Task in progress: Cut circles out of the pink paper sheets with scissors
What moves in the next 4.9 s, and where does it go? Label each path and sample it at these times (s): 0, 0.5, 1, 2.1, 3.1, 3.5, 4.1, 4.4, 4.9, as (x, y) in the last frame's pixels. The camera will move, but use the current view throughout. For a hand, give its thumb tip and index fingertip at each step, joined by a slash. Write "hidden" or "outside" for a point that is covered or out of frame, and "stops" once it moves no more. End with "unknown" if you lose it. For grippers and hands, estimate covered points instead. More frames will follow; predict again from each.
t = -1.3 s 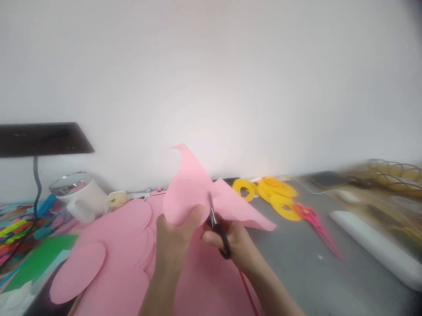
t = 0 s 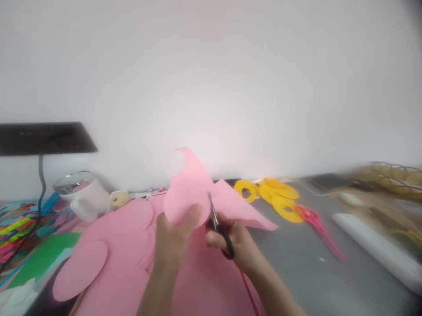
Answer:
right hand: (203, 237)/(212, 235) (202, 237)/(208, 236) (200, 238)/(200, 231) (201, 238)/(216, 233) (202, 239)/(216, 234) (203, 239)/(214, 232) stops

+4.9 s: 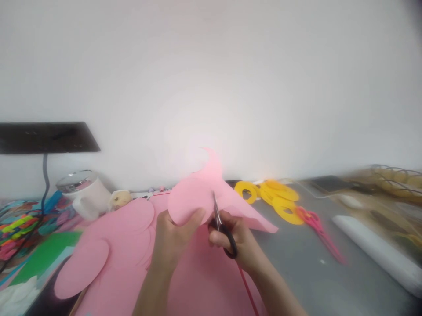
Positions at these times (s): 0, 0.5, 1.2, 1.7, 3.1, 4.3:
left hand: (203, 208)/(200, 209) (203, 208)/(201, 212) (200, 206)/(196, 216) (206, 209)/(202, 213) (206, 210)/(203, 218) (202, 208)/(199, 217)

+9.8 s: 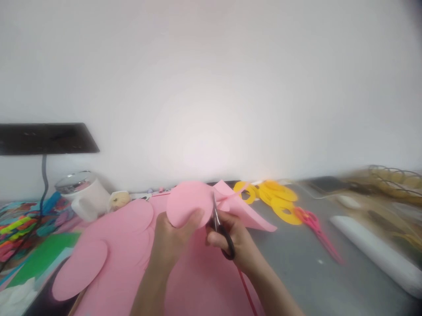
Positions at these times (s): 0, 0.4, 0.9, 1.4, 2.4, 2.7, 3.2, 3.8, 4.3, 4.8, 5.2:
left hand: (202, 208)/(198, 213) (200, 208)/(196, 212) (199, 208)/(197, 218) (202, 207)/(197, 226) (204, 209)/(199, 216) (203, 209)/(201, 215) (200, 209)/(198, 219) (199, 207)/(190, 225) (203, 211)/(200, 221) stops

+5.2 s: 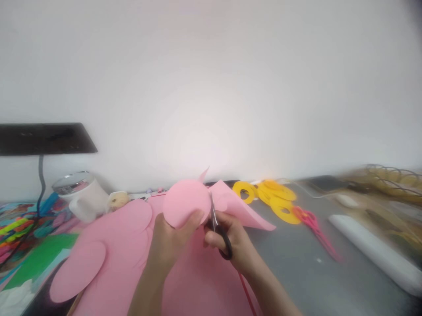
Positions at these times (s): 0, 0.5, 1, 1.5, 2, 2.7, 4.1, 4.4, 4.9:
black-handled scissors: (217, 228) (217, 227) (218, 228) (222, 223) (226, 218) (222, 222) (220, 228) (223, 223) (228, 220)
pink paper circle: (187, 203) (186, 201) (186, 200) (183, 199) (189, 203) (186, 208) (189, 213) (188, 211) (123, 222)
left hand: (201, 210)/(196, 222) (199, 209)/(195, 224) (199, 209)/(193, 225) (196, 208)/(189, 223) (202, 213)/(198, 220) (192, 203)/(186, 220) (195, 208)/(180, 230) (194, 207)/(180, 227) (149, 207)/(145, 210)
right hand: (200, 235)/(206, 234) (201, 236)/(203, 231) (202, 237)/(204, 232) (207, 226)/(212, 233) (206, 219)/(209, 216) (207, 229)/(213, 231) (204, 238)/(213, 237) (209, 227)/(210, 225) (214, 225)/(213, 220)

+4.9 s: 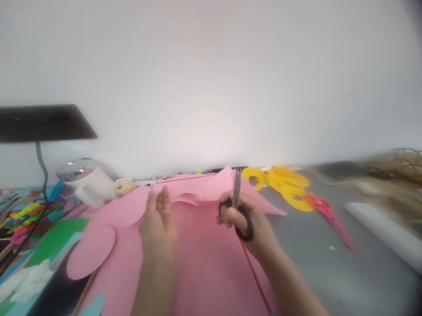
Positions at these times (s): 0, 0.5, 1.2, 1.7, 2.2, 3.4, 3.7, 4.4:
black-handled scissors: (237, 207) (242, 207) (217, 227) (229, 211) (233, 208) (241, 202) (245, 199) (244, 200)
pink paper sheet with traced outlines: (220, 188) (219, 189) (160, 151) (186, 190) (180, 190) (173, 198) stops
left hand: (153, 193)/(149, 196) (213, 209)/(221, 204) (167, 183)/(164, 181) (198, 189)/(188, 181) (208, 199)/(211, 195) (210, 207)/(221, 200) unknown
right hand: (222, 213)/(220, 207) (223, 212)/(223, 206) (206, 251)/(201, 226) (214, 217)/(213, 209) (221, 213)/(223, 214) (226, 200)/(228, 207) (229, 198)/(238, 207) (227, 200)/(239, 208)

